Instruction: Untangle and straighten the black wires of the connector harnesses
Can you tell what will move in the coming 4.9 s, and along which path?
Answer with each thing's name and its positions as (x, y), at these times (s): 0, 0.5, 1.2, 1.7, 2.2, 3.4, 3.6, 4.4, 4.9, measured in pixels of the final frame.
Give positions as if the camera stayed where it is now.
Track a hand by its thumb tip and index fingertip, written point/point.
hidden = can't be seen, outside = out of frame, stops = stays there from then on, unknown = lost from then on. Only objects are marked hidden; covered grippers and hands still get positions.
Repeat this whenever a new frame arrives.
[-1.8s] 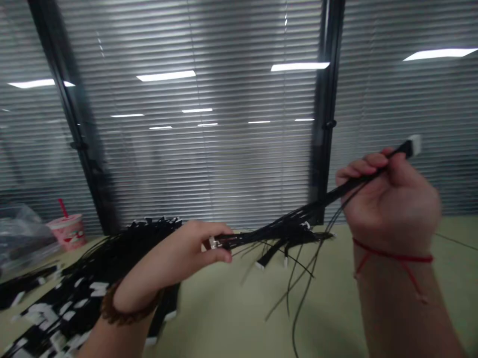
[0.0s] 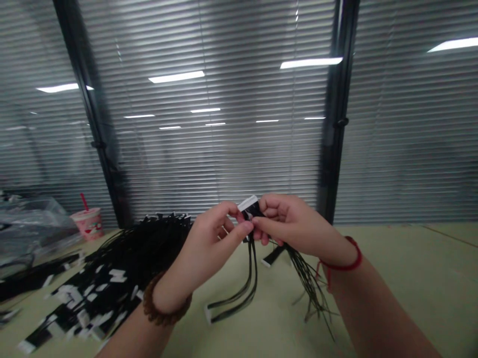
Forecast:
black wire harness with white connectors: (252, 231) (244, 229) (245, 223) (246, 225) (235, 230) (238, 228) (239, 228) (243, 231) (245, 222)
left hand: (251, 221)/(247, 222) (242, 218)/(240, 225) (236, 206)/(230, 228) (245, 218)/(241, 217) (245, 219)/(241, 221) (241, 219)/(243, 221) (240, 221)/(240, 225) (254, 246)/(250, 230) (248, 217)/(251, 222)
right hand: (249, 223)/(259, 226) (247, 220)/(250, 229) (249, 214)/(251, 216) (250, 217)/(258, 227) (242, 229)/(250, 232) (245, 218)/(247, 217) (248, 222)/(254, 226) (247, 219)/(248, 214) (248, 218)/(252, 222)

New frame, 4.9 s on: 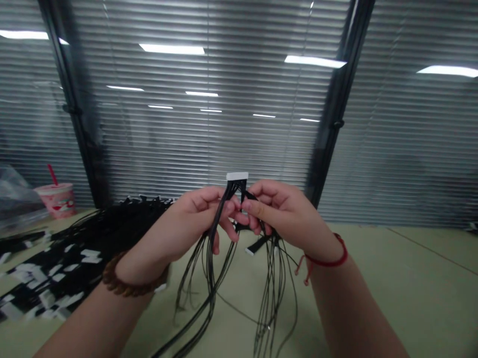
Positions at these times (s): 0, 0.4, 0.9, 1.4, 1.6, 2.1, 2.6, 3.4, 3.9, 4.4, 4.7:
black wire harness with white connectors: (235, 209) (242, 210) (256, 213) (250, 221) (234, 230) (241, 189) (213, 252) (235, 240) (244, 241) (238, 227) (259, 197)
left hand: (239, 204)/(241, 210) (232, 216)/(251, 199) (231, 209)/(242, 206) (242, 212)/(236, 204) (250, 214)/(250, 217) (169, 174)/(175, 179) (203, 183)/(203, 200) (238, 208)/(237, 229) (251, 217)/(252, 235) (237, 213)/(240, 213) (232, 228)/(229, 235)
right hand: (238, 205)/(242, 209) (237, 208)/(237, 200) (243, 210)/(246, 206) (239, 231)/(225, 196) (228, 251)/(220, 213) (327, 161)/(320, 164) (283, 174)/(279, 177) (239, 199)/(230, 201) (240, 206)/(243, 214) (246, 186)/(255, 210) (277, 168)/(278, 185)

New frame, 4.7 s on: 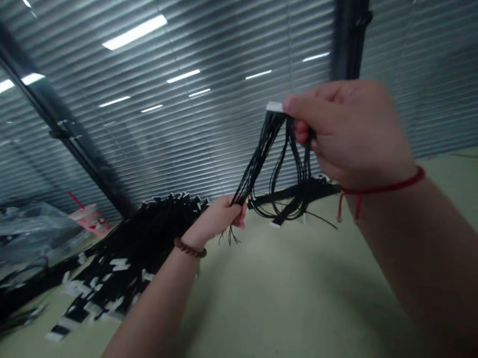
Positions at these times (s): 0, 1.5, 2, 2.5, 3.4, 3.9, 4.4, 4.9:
black wire harness with white connectors: (269, 159) (269, 214) (300, 305) (314, 346) (281, 335) (272, 342) (264, 323) (264, 316)
right hand: (280, 104)/(288, 130) (249, 150)/(251, 161) (254, 262)/(259, 273) (249, 289)/(262, 301) (251, 302)/(261, 309) (261, 331)/(257, 309) (249, 296)/(256, 297) (249, 280)/(257, 287)

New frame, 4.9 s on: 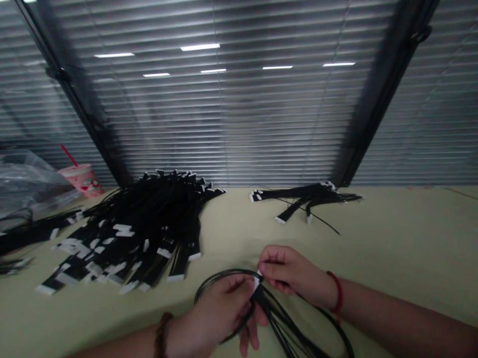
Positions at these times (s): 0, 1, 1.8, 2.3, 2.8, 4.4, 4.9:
black wire harness with white connectors: (266, 300) (256, 289) (255, 325) (256, 296) (256, 302) (254, 311) (254, 304)
left hand: (260, 281)/(263, 297) (244, 260)/(243, 246) (239, 322)/(249, 307) (252, 269)/(250, 260) (250, 273)/(254, 266) (243, 284)/(249, 276) (249, 277)/(247, 270)
right hand: (254, 266)/(259, 274) (308, 330)/(315, 354) (264, 338)/(257, 346) unknown

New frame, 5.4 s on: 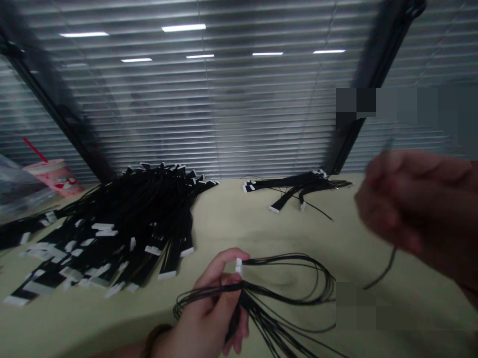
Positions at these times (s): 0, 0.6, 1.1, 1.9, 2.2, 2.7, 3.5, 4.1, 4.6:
black wire harness with white connectors: (251, 296) (250, 306) (252, 312) (244, 297) (246, 302) (246, 295) (247, 288) (243, 292) (243, 291)
left hand: (242, 270)/(241, 263) (239, 281)/(248, 274) (246, 295)/(256, 287) (226, 278)/(238, 270) (230, 283)/(242, 274) (233, 275)/(239, 267) (239, 260)/(240, 254) (237, 267)/(241, 262) (237, 264)/(240, 259)

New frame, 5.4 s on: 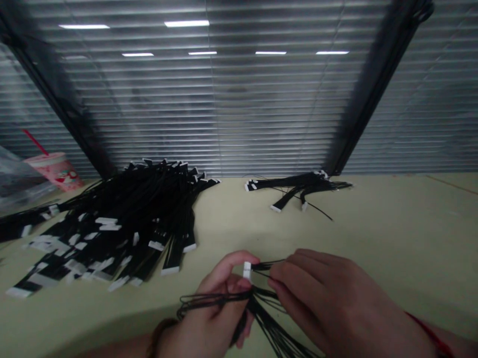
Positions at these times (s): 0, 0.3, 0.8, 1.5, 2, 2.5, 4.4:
black wire harness with white connectors: (255, 300) (257, 303) (248, 283) (252, 289) (254, 287) (251, 283) (245, 284)
left hand: (248, 274)/(255, 267) (250, 277)/(260, 274) (239, 259)/(240, 253) (245, 264)/(248, 260) (243, 264)/(244, 257) (240, 262)/(240, 254) (232, 265)/(236, 255)
right hand: (278, 280)/(287, 291) (274, 287)/(281, 300) (330, 290)/(317, 305) (277, 291)/(278, 312) (345, 220)/(342, 244) (331, 216)/(329, 246) (291, 298)/(296, 324)

